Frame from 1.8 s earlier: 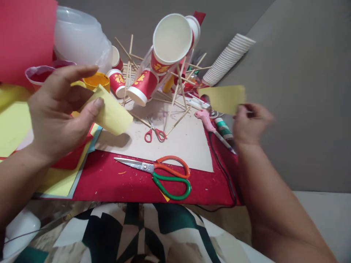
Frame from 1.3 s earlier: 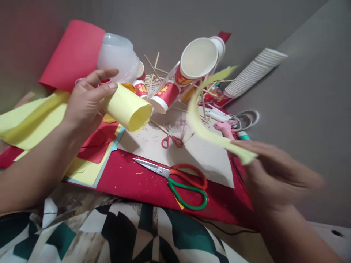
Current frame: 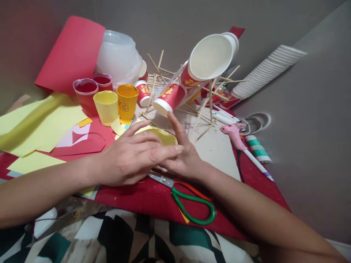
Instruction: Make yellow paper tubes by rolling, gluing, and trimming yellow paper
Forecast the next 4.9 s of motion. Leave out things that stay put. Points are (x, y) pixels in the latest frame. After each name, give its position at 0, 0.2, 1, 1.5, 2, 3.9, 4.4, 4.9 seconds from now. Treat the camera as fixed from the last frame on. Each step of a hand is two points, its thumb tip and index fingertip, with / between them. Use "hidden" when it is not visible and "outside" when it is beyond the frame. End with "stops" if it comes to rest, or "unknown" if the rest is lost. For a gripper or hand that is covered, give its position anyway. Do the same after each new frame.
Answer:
rolled yellow paper tube: (160, 137) (160, 142) (157, 139) (159, 140) (181, 125) hidden (144, 129) (143, 122)
notched yellow paper strip: (125, 128) (125, 128) (125, 128) (125, 128) hidden (148, 146) stops
pink hot glue gun: (233, 134) (233, 134) (233, 134) (233, 134) (233, 134) (233, 134) (245, 128) (347, 144)
left hand: (153, 162)/(184, 151) (149, 147)/(162, 101) (155, 137)/(157, 122) (157, 138)/(161, 125) unknown
right hand: (152, 160)/(168, 113) (155, 154)/(170, 110) (164, 138)/(164, 113) (169, 128)/(166, 133) (199, 116)/(196, 123) (245, 144)/(249, 139) (246, 134)/(253, 125) (321, 142)/(285, 147)

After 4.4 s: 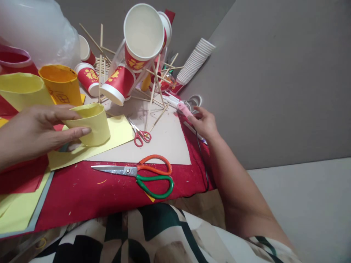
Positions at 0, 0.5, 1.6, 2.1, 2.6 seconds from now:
rolled yellow paper tube: (90, 125) (87, 117) (115, 132) (115, 140) (92, 122)
pink hot glue gun: (185, 110) hidden (154, 97) (152, 108) (151, 105)
left hand: (90, 131)/(84, 132) (83, 110)/(83, 115) (82, 106)/(94, 117) (91, 120)/(98, 115) (84, 119)/(84, 95)
right hand: (187, 116)/(191, 108) (222, 112)/(207, 120) (132, 119)/(140, 120) (128, 124)/(133, 123) (127, 121)/(137, 130)

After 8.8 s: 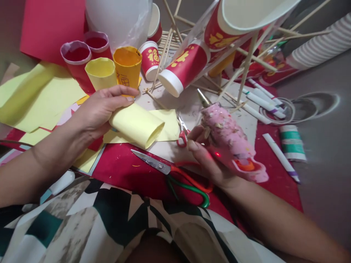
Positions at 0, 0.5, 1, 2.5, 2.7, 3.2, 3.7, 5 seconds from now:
rolled yellow paper tube: (138, 125) (156, 130) (174, 136) (137, 127) (138, 126) (137, 127) stops
pink hot glue gun: hidden hidden (241, 128) (198, 152) (196, 155) (196, 158) (197, 157) (196, 153)
left hand: (138, 103)/(137, 95) (158, 102)/(159, 105) (143, 99)/(149, 116) (130, 122)/(139, 117) (130, 121)/(139, 119) (131, 122)/(139, 121) (130, 121)/(138, 119) (130, 121)/(140, 118)

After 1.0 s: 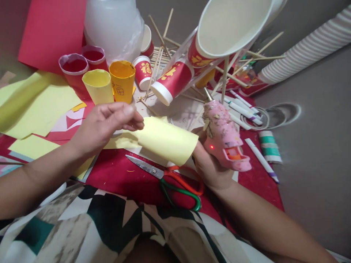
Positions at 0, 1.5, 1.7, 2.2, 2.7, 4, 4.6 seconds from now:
rolled yellow paper tube: (167, 141) (132, 133) stops
pink hot glue gun: (223, 134) (188, 156) (186, 159) (186, 162) (187, 161) stops
left hand: (137, 108)/(142, 123) (125, 128)/(133, 123) (125, 127)/(134, 126) stops
right hand: (186, 137)/(191, 136) (167, 161)/(168, 161) (165, 161)/(167, 162) (164, 165)/(174, 168) (165, 166)/(174, 166) (166, 159)/(170, 164) (169, 161)/(173, 165)

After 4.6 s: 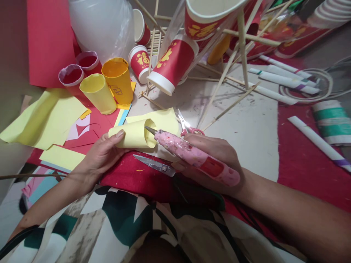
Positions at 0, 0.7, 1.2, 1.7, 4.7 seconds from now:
pink hot glue gun: (194, 156) (194, 154) (195, 152) (195, 149) (195, 146)
left hand: (125, 130)/(136, 125) (125, 131)/(137, 129) (125, 131)/(136, 130) (125, 132)/(136, 130) (120, 124)/(128, 129)
right hand: (171, 161)/(180, 164) (168, 160)/(178, 161) (167, 157)/(178, 159) (168, 154)/(179, 157) (171, 149)/(176, 152)

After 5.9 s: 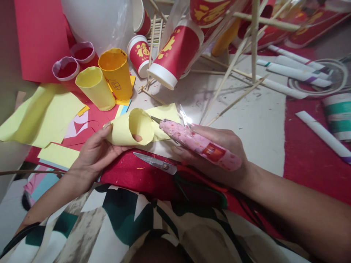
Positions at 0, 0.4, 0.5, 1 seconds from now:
right hand: (172, 148)/(175, 148) (172, 146)/(179, 150) (172, 147)/(181, 153) (174, 147)/(187, 155)

